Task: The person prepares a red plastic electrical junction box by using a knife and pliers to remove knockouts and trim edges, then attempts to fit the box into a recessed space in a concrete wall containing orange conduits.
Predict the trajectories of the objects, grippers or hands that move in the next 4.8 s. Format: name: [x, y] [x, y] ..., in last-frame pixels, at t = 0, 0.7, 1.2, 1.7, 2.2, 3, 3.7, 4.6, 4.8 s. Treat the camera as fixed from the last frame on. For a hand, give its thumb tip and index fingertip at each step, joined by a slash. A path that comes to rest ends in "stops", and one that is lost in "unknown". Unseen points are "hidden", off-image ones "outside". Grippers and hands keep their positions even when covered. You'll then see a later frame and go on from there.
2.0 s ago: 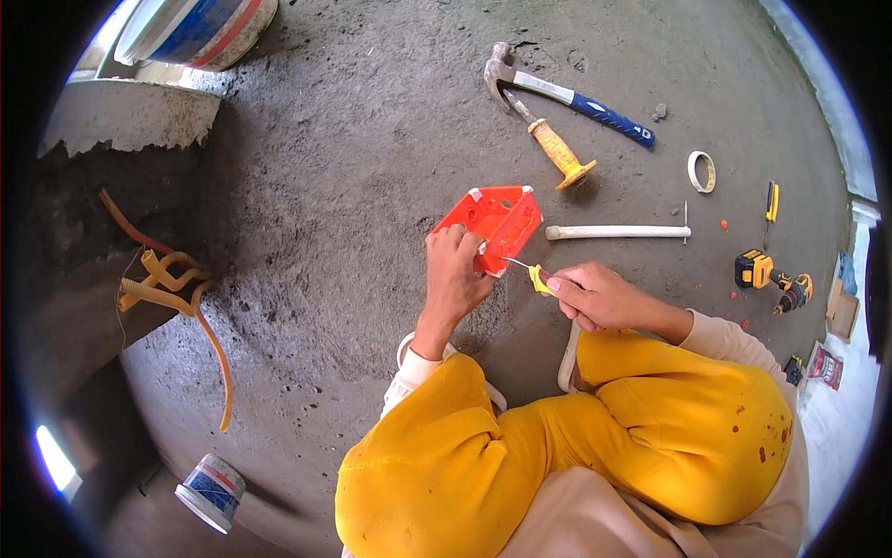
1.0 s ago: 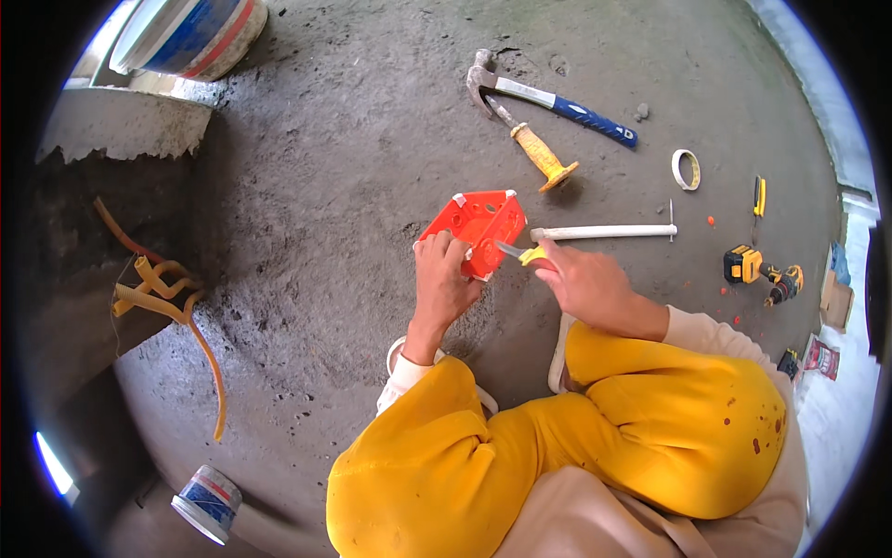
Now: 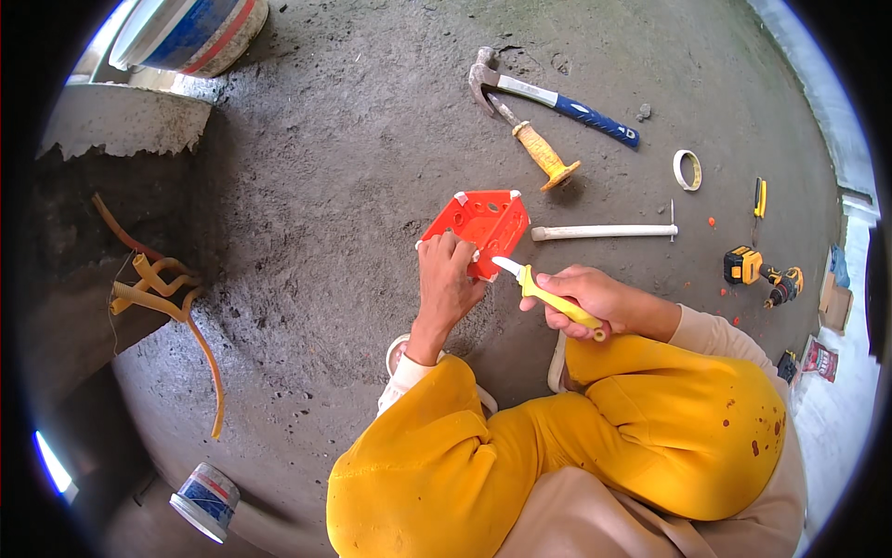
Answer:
yellow and red handled knife: [545, 293] [544, 296] [541, 271] [531, 233] [529, 222] [529, 221] [520, 225] [548, 255] [550, 261]
left hand: [484, 271]/[474, 253] [481, 276]/[480, 261] [475, 273]/[470, 261] [466, 254]/[459, 235] [467, 254]/[463, 226] [466, 253]/[463, 225] [463, 257]/[460, 232] [468, 256]/[461, 233] [472, 258]/[467, 236]
right hand: [539, 275]/[527, 310] [536, 278]/[525, 312] [547, 281]/[550, 278] [539, 243]/[543, 234] [541, 229]/[555, 225] [541, 228]/[551, 222] [536, 238]/[539, 224] [539, 248]/[544, 261] [537, 251]/[539, 276]

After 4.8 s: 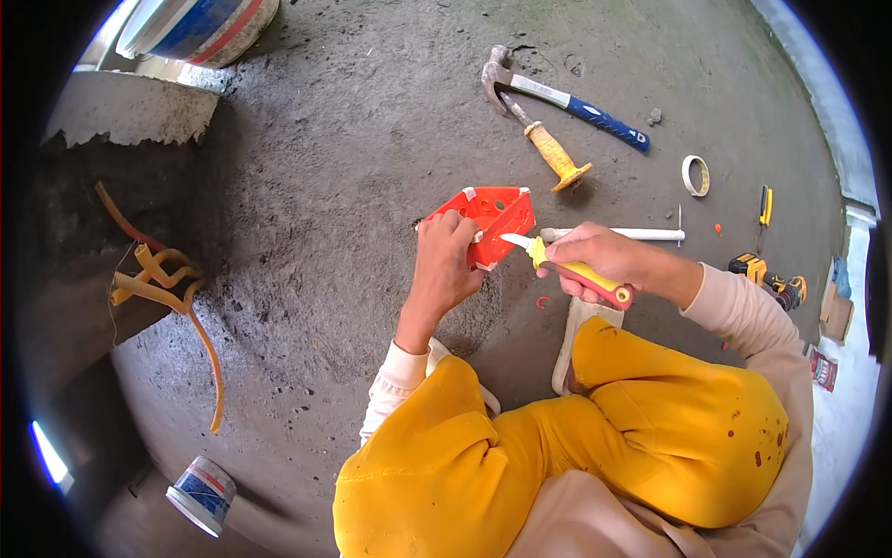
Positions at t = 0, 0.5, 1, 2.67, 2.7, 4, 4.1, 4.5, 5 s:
yellow and red handled knife: [560, 262] [561, 261] [559, 236] [537, 256] [537, 256] [548, 205] [555, 211] [545, 245] [568, 257]
left hand: [481, 257]/[478, 234] [487, 258]/[480, 236] [477, 253]/[473, 230] [483, 260]/[478, 241] [484, 261]/[478, 241] [464, 251]/[458, 230] [465, 253]/[458, 228] [474, 259]/[466, 243] [472, 262]/[467, 247]
right hand: [548, 252]/[549, 277] [548, 247]/[547, 277] [576, 251]/[579, 245] [562, 271]/[537, 246] [560, 267]/[536, 242] [570, 217]/[553, 204] [571, 225]/[559, 208] [551, 258]/[554, 247] [565, 242]/[557, 260]

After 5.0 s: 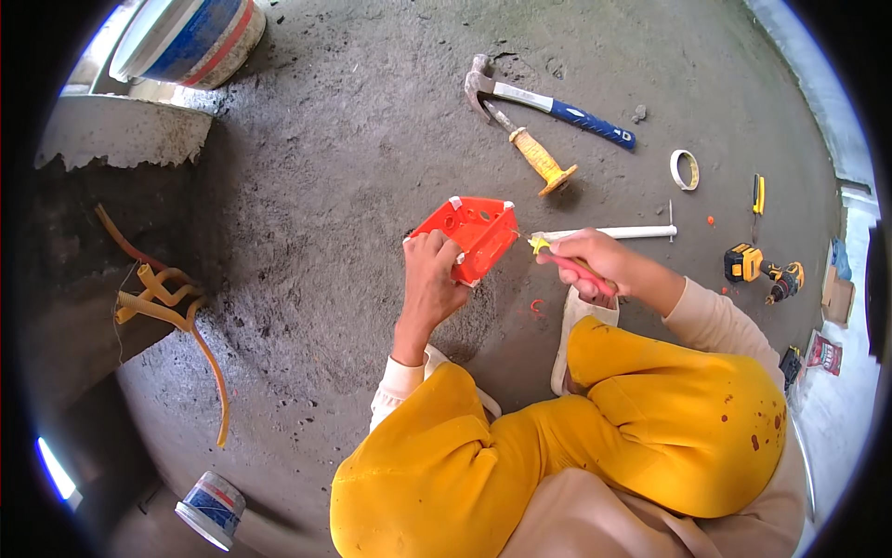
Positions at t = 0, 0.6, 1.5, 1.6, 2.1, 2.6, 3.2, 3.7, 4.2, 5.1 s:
red plastic junction box: [468, 236] [459, 226] [507, 255] [503, 253] [469, 249] [499, 248] [454, 237] [460, 240] [469, 239] [537, 262]
yellow and red handled knife: [559, 259] [532, 252] [577, 235] [576, 232] [576, 219] [566, 225] [595, 266] [618, 226] [610, 223] [685, 298]
left hand: [465, 269]/[459, 254] [456, 261]/[442, 245] [492, 295]/[470, 275] [492, 293]/[466, 272] [439, 256]/[427, 256] [424, 234]/[449, 223] [450, 281]/[428, 235] [451, 290]/[424, 242] [438, 271]/[400, 243] [521, 292]/[487, 236]
right hand: [555, 245]/[548, 262] [554, 270]/[544, 247] [559, 211]/[547, 239] [557, 212]/[547, 237] [548, 248]/[548, 230] [534, 286]/[527, 227] [549, 267]/[548, 233] [584, 230]/[588, 221] [584, 231]/[586, 223] [608, 294]/[610, 247]

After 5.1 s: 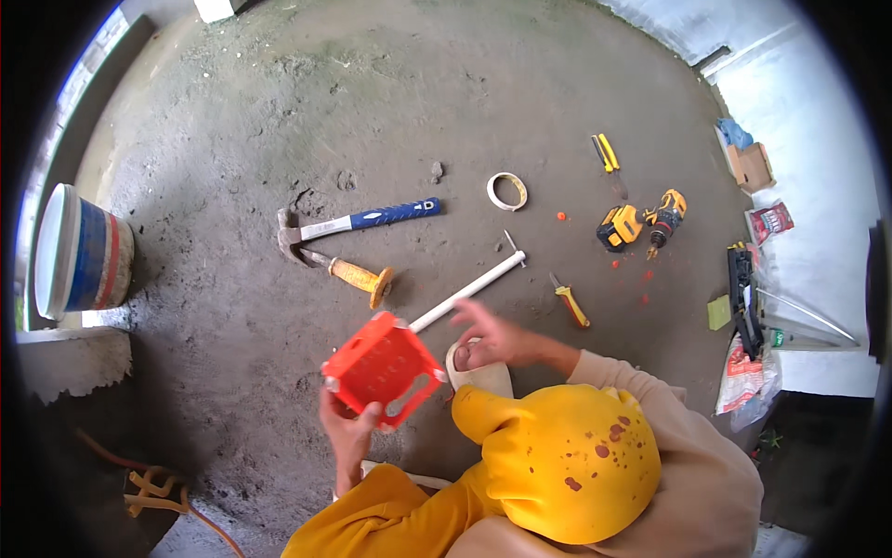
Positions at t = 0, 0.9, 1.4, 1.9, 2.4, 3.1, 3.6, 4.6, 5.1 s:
red plastic junction box: [383, 370] [220, 245] [120, 348] [192, 396] [217, 400] [258, 328] [262, 336] [252, 329] [252, 329]
yellow and black handled pliers: [609, 162] [609, 162] [609, 162] [609, 162] [609, 162] [609, 162] [606, 150] [576, 177] [307, 281]
left hand: [374, 404]/[339, 367] [337, 502]/[334, 495] [290, 463]/[278, 449] [189, 486]/[139, 478] [228, 425]/[196, 404] [256, 356]/[224, 331] [262, 366]/[233, 341] [243, 363]/[203, 313] [342, 302]/[329, 277]
right hand: [465, 357]/[457, 311] [236, 229]/[233, 217] [112, 368]/[89, 348] [164, 393]/[193, 406] [277, 376]/[285, 380] [578, 187]/[582, 185] [599, 160]/[616, 150] [586, 193]/[589, 193] [373, 313]/[374, 302]

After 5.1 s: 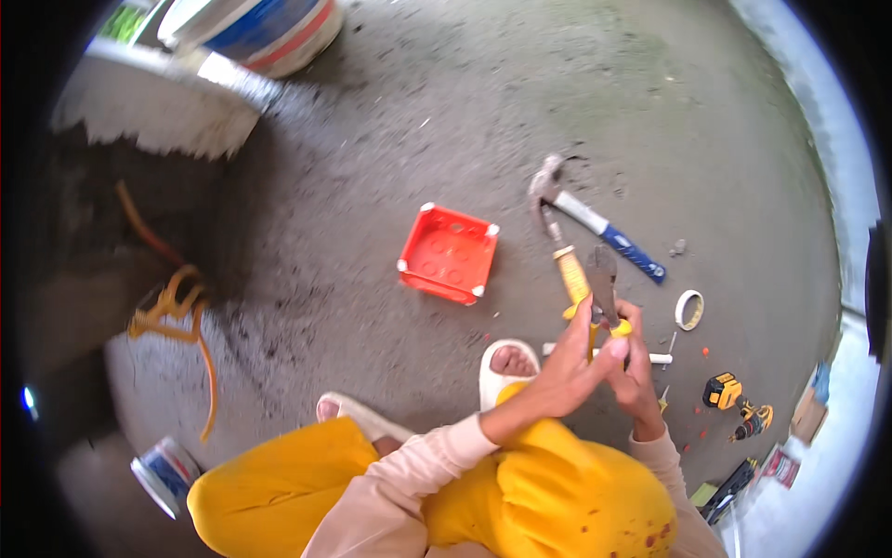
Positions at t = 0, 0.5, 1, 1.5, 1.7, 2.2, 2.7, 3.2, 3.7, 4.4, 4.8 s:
red plastic junction box: [449, 254] [449, 254] [478, 284] [476, 279] [477, 283] [486, 295] [487, 296] [489, 297] stops
yellow and black handled pliers: [606, 304] [572, 323] [507, 278] [519, 277] [544, 325] [538, 350] [533, 353] [530, 350] [529, 352] [535, 362] [535, 359]
left hand: [613, 344]/[589, 287] [435, 325]/[439, 311] [468, 281]/[475, 250] [510, 317]/[444, 255] [509, 316]/[448, 265] [517, 336]/[462, 292] unknown
right hand: [607, 359]/[610, 347] [568, 361]/[572, 356] [499, 312]/[505, 282] [522, 306]/[521, 280] [563, 355]/[549, 328] [573, 408]/[555, 362] [567, 411]/[547, 368] [567, 407]/[543, 364] [558, 407]/[541, 366] [544, 400]/[549, 387] [564, 404]/[551, 373]

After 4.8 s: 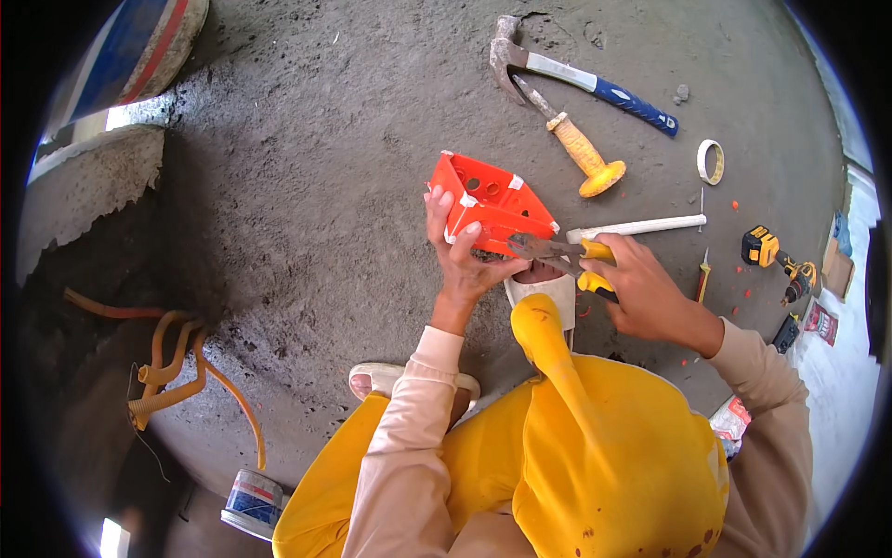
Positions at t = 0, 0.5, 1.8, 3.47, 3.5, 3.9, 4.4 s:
right hand: [611, 299]/[586, 266] [610, 303]/[579, 265] [591, 295]/[572, 261] [594, 295]/[563, 261] [595, 294]/[564, 261] [593, 287]/[568, 263] [574, 302]/[564, 279]

